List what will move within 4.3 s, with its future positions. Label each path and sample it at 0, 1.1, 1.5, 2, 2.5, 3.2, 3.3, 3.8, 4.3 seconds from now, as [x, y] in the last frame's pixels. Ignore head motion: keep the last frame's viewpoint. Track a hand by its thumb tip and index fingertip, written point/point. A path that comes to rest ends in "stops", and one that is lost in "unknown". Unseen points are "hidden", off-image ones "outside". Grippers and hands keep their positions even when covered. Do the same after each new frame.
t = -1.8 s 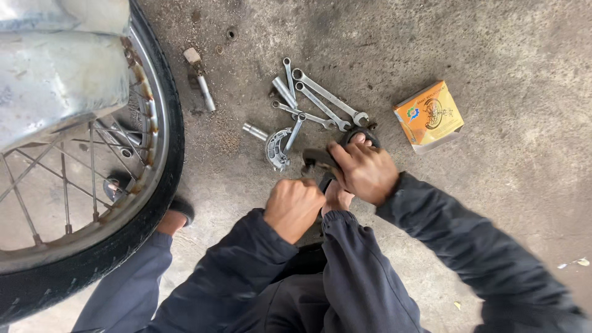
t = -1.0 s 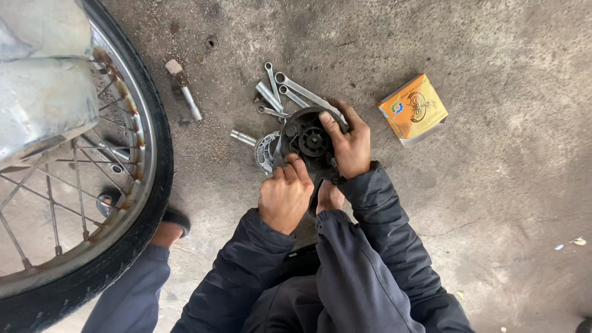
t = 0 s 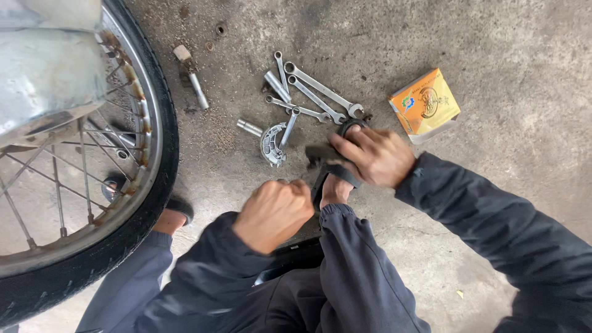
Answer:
dark round brake backing plate: [335, 157] [361, 146] [348, 145] [330, 133] [315, 134] [333, 95] [332, 90] [337, 102] [338, 108]
left hand: [300, 192]/[293, 185] [293, 183]/[295, 175] [319, 161]/[313, 181] [314, 152]/[301, 159] [298, 145]/[287, 154] [324, 100]/[330, 100] [321, 105]/[323, 111] [328, 114]/[332, 123] [307, 125]/[305, 135]
right hand: [336, 160]/[329, 137] [362, 145]/[357, 121] [357, 154]/[350, 129] [336, 137]/[335, 115] [321, 127]/[329, 110] [317, 61]/[334, 63] [306, 76]/[328, 72] [318, 87]/[340, 75] [318, 90]/[350, 89]

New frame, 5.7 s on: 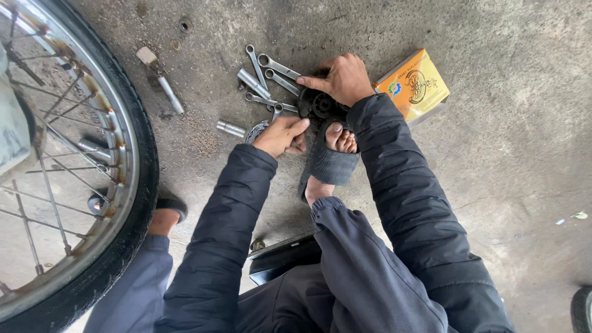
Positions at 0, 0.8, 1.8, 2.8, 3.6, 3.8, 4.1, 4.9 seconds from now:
left hand: [308, 121]/[300, 138] [301, 104]/[300, 112] [273, 125]/[278, 121] [303, 92]/[300, 89] [262, 118]/[264, 117] [268, 88]/[278, 73] [319, 137]/[310, 139] [284, 149]/[282, 142]
right hand: [298, 80]/[334, 82] [300, 78]/[335, 82] [296, 79]/[336, 79] [301, 81]/[326, 84] [296, 80]/[332, 81] [295, 83]/[329, 83] [293, 77]/[331, 80] [305, 75]/[317, 54]

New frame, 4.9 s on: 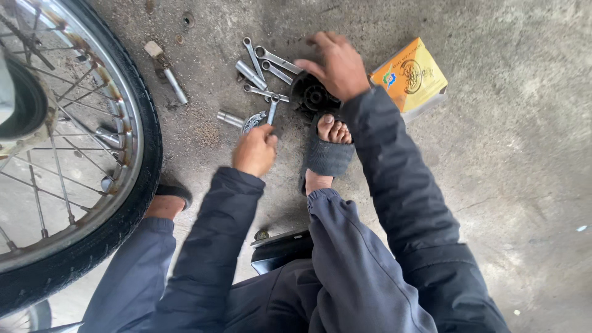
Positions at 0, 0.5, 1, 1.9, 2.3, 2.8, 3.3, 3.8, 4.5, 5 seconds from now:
dark round brake backing plate: [314, 94] [311, 94] [311, 93] [309, 92] [297, 95] [300, 95] [301, 98] [300, 96] [301, 92] [303, 91]
steel deep socket: [176, 86] [176, 86] [176, 86] [176, 86] [176, 86] [176, 86] [175, 86] [231, 116] [283, 126] [282, 127]
small combination wrench: [268, 93] [268, 93] [268, 93] [268, 93] [268, 93] [259, 95] [229, 107] stops
left hand: [275, 137]/[276, 131] [277, 83]/[278, 82] [311, 77]/[312, 89] [301, 111]/[295, 104] [244, 95]/[238, 93] [255, 102]/[252, 93] [183, 98]/[168, 94] [247, 118]/[241, 110] [286, 135]/[282, 122] [285, 135]/[281, 122]
right hand: [293, 63]/[308, 43] [304, 107]/[305, 98] [311, 96]/[322, 105] [301, 81]/[298, 80] [294, 103]/[285, 100] [305, 106]/[300, 101] [306, 105]/[300, 99] [295, 100]/[285, 97] stops

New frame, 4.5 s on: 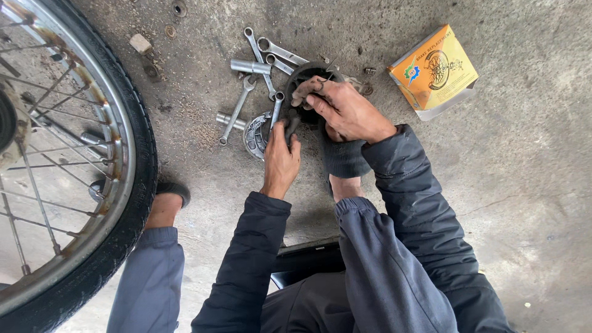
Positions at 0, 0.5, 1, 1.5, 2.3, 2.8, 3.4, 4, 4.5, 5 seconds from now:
steel deep socket: [290, 127] [290, 128] [186, 109] [190, 118] [197, 171] [150, 141] [148, 138] [212, 165] [278, 152] [286, 135]
left hand: [293, 136]/[288, 122] [292, 136]/[287, 122] [203, 115]/[189, 110] [200, 120]/[183, 113] [190, 182]/[194, 157] [162, 132]/[143, 127] [192, 112]/[182, 112] [190, 148]/[209, 149] [274, 162]/[274, 146] [294, 131]/[291, 123]
right hand: [306, 96]/[296, 98] [309, 96]/[295, 99] [309, 114]/[322, 78] [298, 96]/[294, 93] [299, 101]/[298, 97] [295, 100]/[300, 89] [292, 105]/[295, 94] [301, 102]/[301, 92] [309, 92]/[300, 92] [309, 94]/[301, 91]

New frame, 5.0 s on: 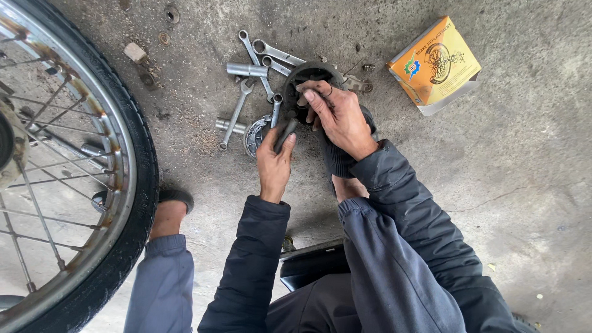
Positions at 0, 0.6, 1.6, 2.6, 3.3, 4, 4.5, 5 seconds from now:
steel deep socket: [286, 135] [285, 130] [293, 141] [184, 95] stops
steel deep socket: [247, 70] [247, 70] [247, 70] [240, 59] hidden hidden hidden hidden
small combination wrench: [256, 65] [256, 65] [256, 65] [255, 62] [254, 108] [286, 124] [285, 162] [282, 142]
left hand: [294, 131]/[290, 123] [291, 129]/[292, 121] [310, 145]/[300, 131] [264, 81]/[250, 76] [259, 106]/[271, 102] [282, 129]/[281, 126] [257, 171]/[282, 165] [284, 144]/[277, 144]
right hand: [307, 93]/[299, 90] [311, 107]/[299, 97] [313, 111]/[304, 105] [312, 111]/[305, 104] [300, 94]/[298, 94] [306, 104]/[300, 101] [311, 109]/[305, 105] [311, 108]/[305, 106]

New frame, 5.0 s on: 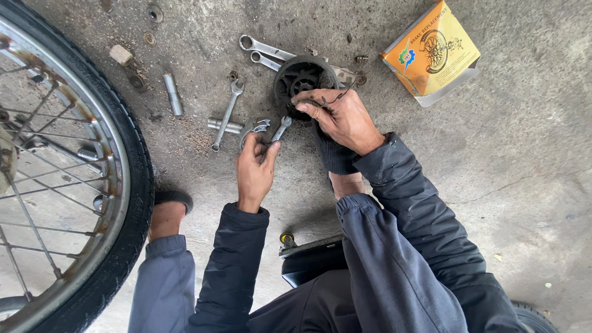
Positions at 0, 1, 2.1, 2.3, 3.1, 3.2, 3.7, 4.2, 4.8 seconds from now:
small combination wrench: [274, 140] [283, 129] [289, 123] [285, 133] [289, 119] [290, 119] hidden hidden [172, 31]
left hand: [277, 142]/[270, 141] [285, 129]/[273, 110] [288, 113]/[293, 126] [285, 112]/[286, 131] [292, 112]/[281, 118] [290, 111]/[280, 115] [296, 96]/[288, 103] [286, 109]/[271, 114] [155, 31]/[202, 50]
right hand: [299, 104]/[294, 102] [299, 100]/[294, 100] [299, 107]/[294, 105] [298, 111]/[292, 105] [301, 100]/[294, 98] [301, 98]/[296, 99] [299, 100]/[294, 101] [308, 93]/[299, 95] [319, 105]/[308, 101]

